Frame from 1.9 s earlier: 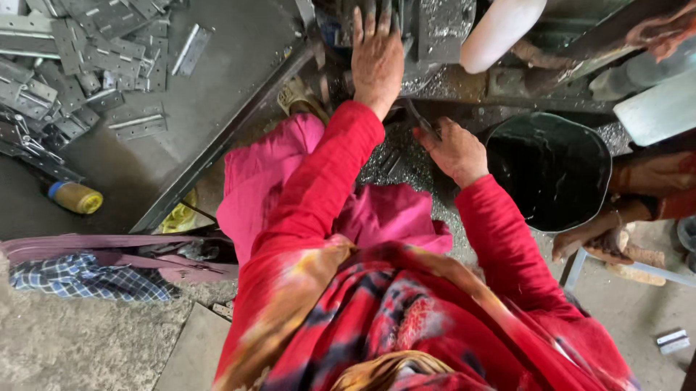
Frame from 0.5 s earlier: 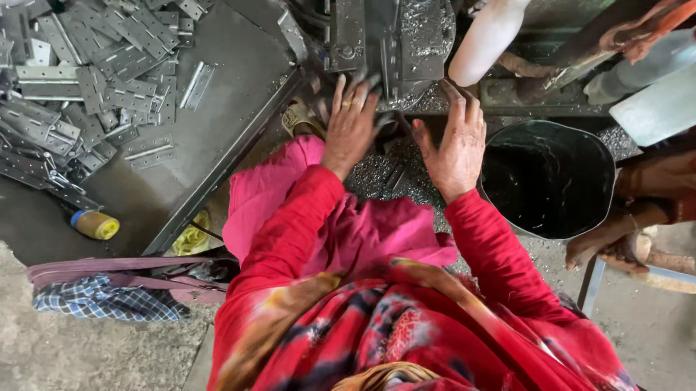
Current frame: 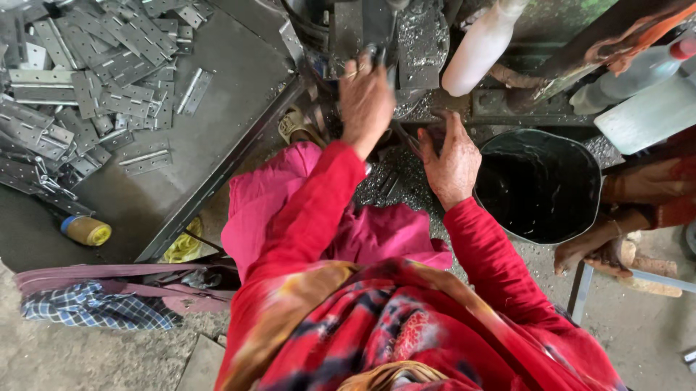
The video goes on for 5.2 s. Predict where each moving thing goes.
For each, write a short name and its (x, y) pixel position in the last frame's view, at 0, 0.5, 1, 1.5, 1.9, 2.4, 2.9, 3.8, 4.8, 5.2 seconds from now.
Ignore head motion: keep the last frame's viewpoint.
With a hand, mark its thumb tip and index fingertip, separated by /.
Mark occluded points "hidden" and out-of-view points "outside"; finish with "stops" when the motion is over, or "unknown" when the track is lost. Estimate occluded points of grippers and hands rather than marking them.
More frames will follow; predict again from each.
bent metal lever handle: (408, 139) (414, 157) (411, 160) (410, 158) (404, 163) (405, 155) (405, 155) (405, 155) (413, 165) (416, 163)
steel hinge: (376, 56) (371, 33) (364, 32) (361, 32) (349, 30) hidden hidden hidden hidden hidden
steel hinge: (194, 91) (194, 91) (194, 91) (194, 91) (194, 91) (188, 101) (222, 108) (262, 93) (361, 68) (363, 56)
left hand: (388, 74)/(381, 60) (385, 67)/(373, 43) (387, 64)/(373, 46) (382, 61)/(370, 37) (393, 47)/(369, 25) (206, 95)/(181, 84) (241, 107)/(210, 87) (264, 89)/(254, 74) (385, 88)/(375, 70) (383, 87)/(379, 64)
right hand: (420, 129)/(441, 108) (407, 165)/(430, 160) (405, 169)/(425, 169) (400, 172)/(422, 167) (401, 173)/(422, 169) (428, 142)/(458, 121) (411, 132)/(440, 106) (424, 132)/(450, 110) (409, 175)/(429, 175) (406, 175)/(424, 176)

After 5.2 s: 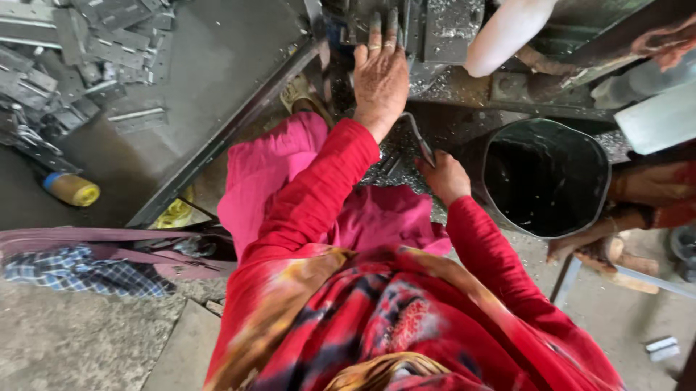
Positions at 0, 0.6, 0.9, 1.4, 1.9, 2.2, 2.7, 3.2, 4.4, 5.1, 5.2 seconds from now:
bent metal lever handle: (424, 148) (425, 128) (421, 146) (422, 142) (423, 125) (423, 125) (421, 153) (421, 148) (425, 130) stops
steel hinge: (388, 24) (387, 13) (384, 8) outside (434, 18) (394, 49) (395, 17) (386, 10) (335, 67) hidden hidden
left hand: (399, 64)/(397, 38) (398, 54)/(393, 46) (397, 45)/(395, 26) (404, 24)/(397, 11) (418, 38)/(433, 14) (390, 83)/(391, 70) (401, 55)/(393, 36) (402, 37)/(395, 10) (340, 57)/(330, 54) (238, 89)/(203, 61) (236, 76)/(209, 53)
right hand: (412, 160)/(430, 162) (420, 151)/(444, 142) (412, 163)/(432, 157) (412, 156)/(440, 137) (434, 105)/(467, 79) (437, 106)/(469, 87) (414, 164)/(435, 161) (415, 162)/(435, 161) (441, 138)/(474, 116) (448, 114)/(470, 106) (450, 117)/(472, 110)

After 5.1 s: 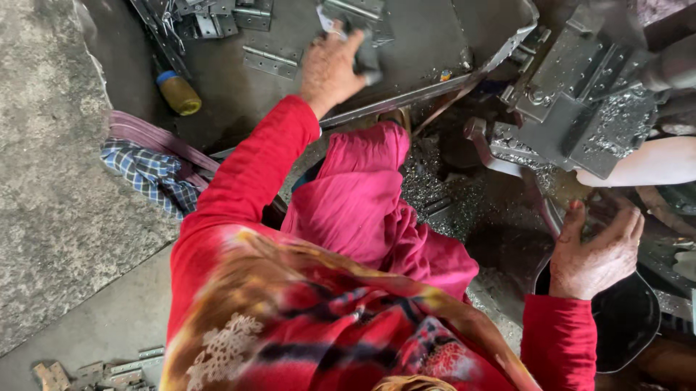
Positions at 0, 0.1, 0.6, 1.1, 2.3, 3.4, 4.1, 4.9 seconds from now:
bent metal lever handle: (543, 204) (543, 204) (543, 204) (543, 204) (529, 194) (509, 213) (542, 215) (504, 217)
steel hinge: hidden hidden (339, 4) (443, 76) (562, 82) hidden (573, 104) (545, 96)
left hand: (373, 72)/(359, 30) (378, 59)/(367, 26) (330, 5)/(327, 6) (419, 66)/(426, 54) (551, 124)/(553, 109) (566, 98)/(573, 81) (578, 138)/(572, 132) (550, 142)/(545, 116)
right hand: (572, 208)/(597, 212) (570, 211)/(594, 216) (564, 207)/(591, 213) (568, 196)/(606, 189) (512, 214)/(532, 225) (487, 224)/(506, 230) (563, 203)/(602, 203) (496, 226)/(511, 234)

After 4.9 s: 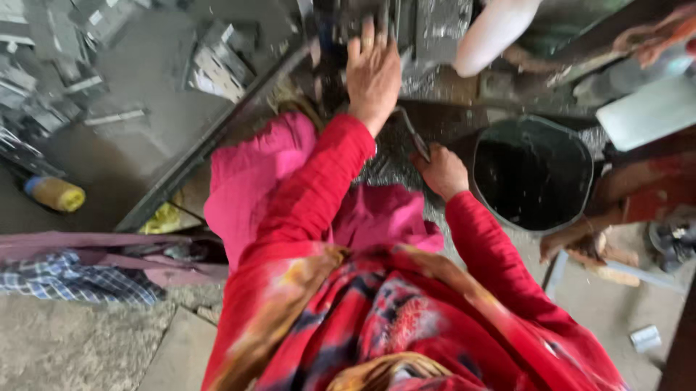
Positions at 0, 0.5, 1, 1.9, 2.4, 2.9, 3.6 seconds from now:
bent metal lever handle: (419, 143) (425, 143) (426, 126) (417, 138) (422, 128) (422, 122) (421, 142)
steel hinge: (382, 22) (390, 25) (392, 7) (351, 59) hidden hidden hidden
steel hinge: (223, 65) (223, 65) (223, 65) (223, 65) (227, 41) (390, 27) (388, 20)
left hand: (410, 58)/(395, 37) (403, 51)/(396, 42) (394, 42)/(394, 40) (351, 60)/(347, 52) (220, 55)/(220, 48) (414, 69)/(402, 34) (403, 50)/(399, 32)
right hand: (416, 156)/(435, 155) (417, 149)/(437, 152) (421, 151)/(444, 149) (424, 141)/(459, 120) (428, 113)/(464, 97) (431, 112)/(463, 97) (418, 158)/(444, 155)

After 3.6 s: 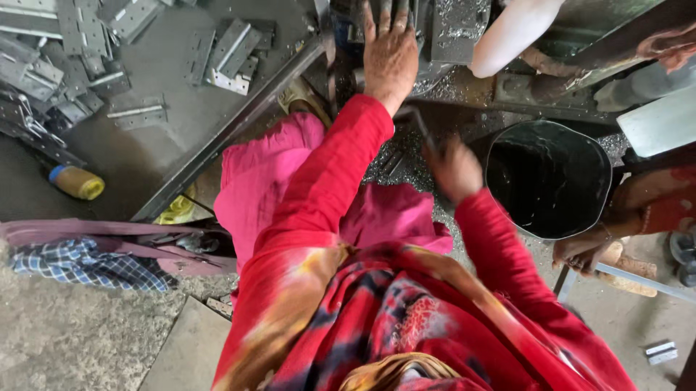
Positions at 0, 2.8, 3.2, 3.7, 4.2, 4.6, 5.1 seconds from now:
bent metal lever handle: (425, 135) (429, 136) (429, 140) (426, 145) (429, 133) (427, 138) (417, 149)
steel hinge: (396, 9) hidden (403, 11) (400, 16) (401, 6) (397, 5) (351, 52)
right hand: (423, 151)/(449, 148) (421, 148)/(445, 151) (421, 156)/(439, 158) (418, 150)/(439, 152) (422, 155)/(445, 152) (417, 156)/(441, 152) (409, 162)/(433, 143)

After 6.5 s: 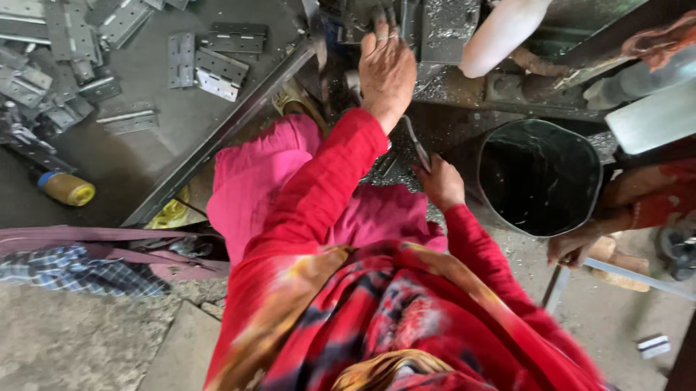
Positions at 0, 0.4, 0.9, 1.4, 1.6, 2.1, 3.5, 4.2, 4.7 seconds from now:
bent metal lever handle: (420, 151) (426, 132) (420, 154) (420, 151) (419, 137) (437, 134) (422, 153) (423, 139) (420, 152)
steel hinge: (387, 20) (394, 18) (389, 14) (389, 27) (390, 33) (410, 19) (391, 21) (389, 20) (357, 76)
left hand: (403, 56)/(396, 42) (405, 51)/(401, 38) (405, 33)/(400, 16) (405, 20)/(403, 6) (394, 61)/(392, 36) (424, 44)/(427, 27) (408, 42)/(398, 18) (416, 49)/(395, 28) (355, 76)/(347, 63)
right hand: (412, 163)/(431, 162) (421, 152)/(442, 149) (414, 160)/(435, 161) (411, 165)/(430, 162) (429, 134)/(460, 117) (447, 104)/(471, 91) (415, 154)/(436, 155) (415, 161)/(436, 155) (413, 168)/(433, 159)

